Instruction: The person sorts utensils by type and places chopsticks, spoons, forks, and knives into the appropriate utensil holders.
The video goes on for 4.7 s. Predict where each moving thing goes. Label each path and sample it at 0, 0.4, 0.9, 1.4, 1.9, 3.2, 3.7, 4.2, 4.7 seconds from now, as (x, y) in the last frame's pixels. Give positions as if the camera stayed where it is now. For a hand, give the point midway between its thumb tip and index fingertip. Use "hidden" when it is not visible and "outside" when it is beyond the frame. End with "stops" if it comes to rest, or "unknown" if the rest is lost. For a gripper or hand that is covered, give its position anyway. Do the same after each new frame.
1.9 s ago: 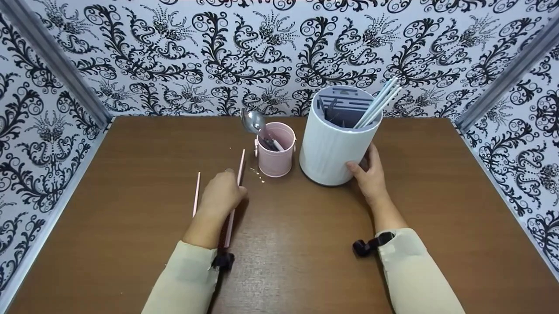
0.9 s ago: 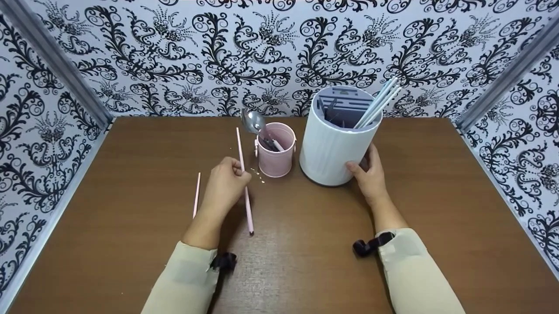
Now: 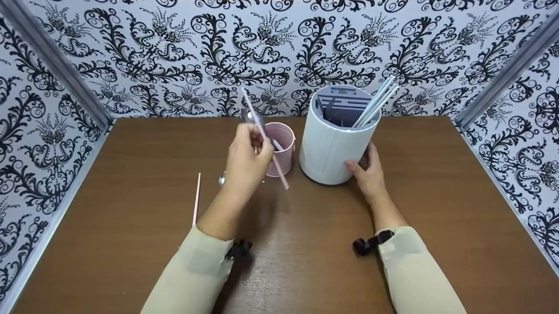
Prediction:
pink chopstick: (265, 138) (289, 104) (318, 76) (347, 79) (360, 88) (377, 85) (378, 99) (377, 104) (377, 104)
left hand: (266, 141) (294, 110) (328, 87) (353, 90) (360, 100) (367, 106) (367, 104) (368, 108) (368, 120)

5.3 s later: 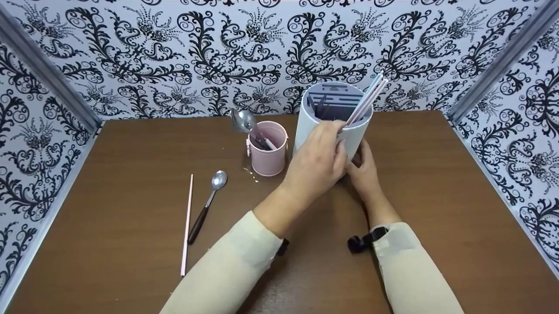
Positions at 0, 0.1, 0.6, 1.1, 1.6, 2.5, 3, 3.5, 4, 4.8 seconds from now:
metal spoon with dark handle: (208, 205) (208, 205) (208, 205) (208, 205) (208, 205) (208, 205) (208, 205) (208, 205) (205, 188) (195, 199)
left hand: (345, 135) (339, 140) (307, 161) (286, 173) (266, 167) (234, 180) (217, 187) (212, 193) (212, 195) (214, 206)
right hand: (350, 146) (350, 147) (349, 147) (351, 147) (351, 147) (351, 147) (350, 147) (350, 147) (356, 144) (365, 149)

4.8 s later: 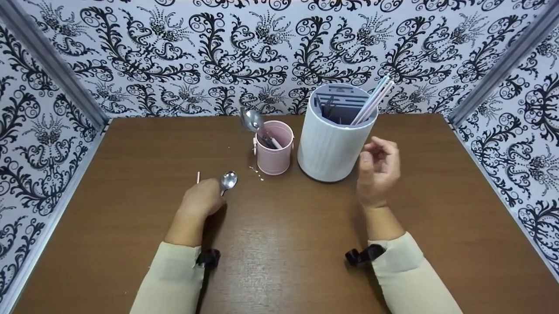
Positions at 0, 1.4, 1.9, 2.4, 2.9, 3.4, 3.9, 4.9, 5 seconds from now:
metal spoon with dark handle: (226, 185) (231, 181) (241, 162) (252, 130) (256, 129) (255, 135) (257, 135) stops
left hand: (220, 203) (233, 179) (242, 159) (253, 130) (256, 128) (253, 137) (255, 139) (263, 138) (265, 140)
right hand: (371, 149) (285, 153) (284, 155) stops

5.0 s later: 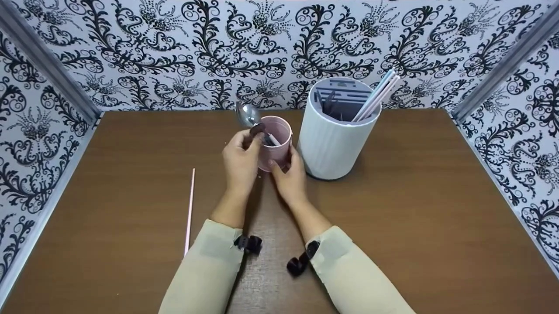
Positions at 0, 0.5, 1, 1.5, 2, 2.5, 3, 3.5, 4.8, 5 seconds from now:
left hand: (262, 136) (253, 138) (254, 140) (259, 139) (241, 140) (217, 156) (204, 166) (196, 176) (197, 209) (198, 209)

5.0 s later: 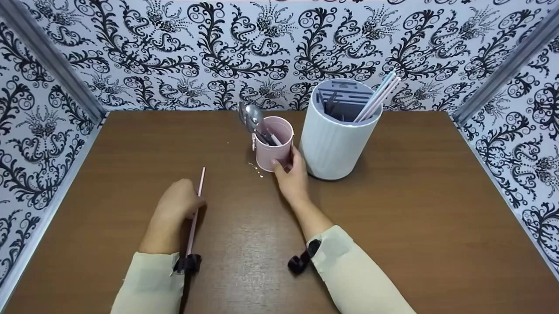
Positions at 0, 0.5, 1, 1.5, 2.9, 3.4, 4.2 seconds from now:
pink chopstick: (196, 215) (195, 212) (198, 206) (206, 199) (238, 174) (276, 116) (354, 65)
left hand: (201, 207) (202, 206) (204, 193) (208, 184) (237, 165) (274, 118) (354, 75)
right hand: (285, 155) (285, 156) (288, 162) (326, 161) (358, 146) stops

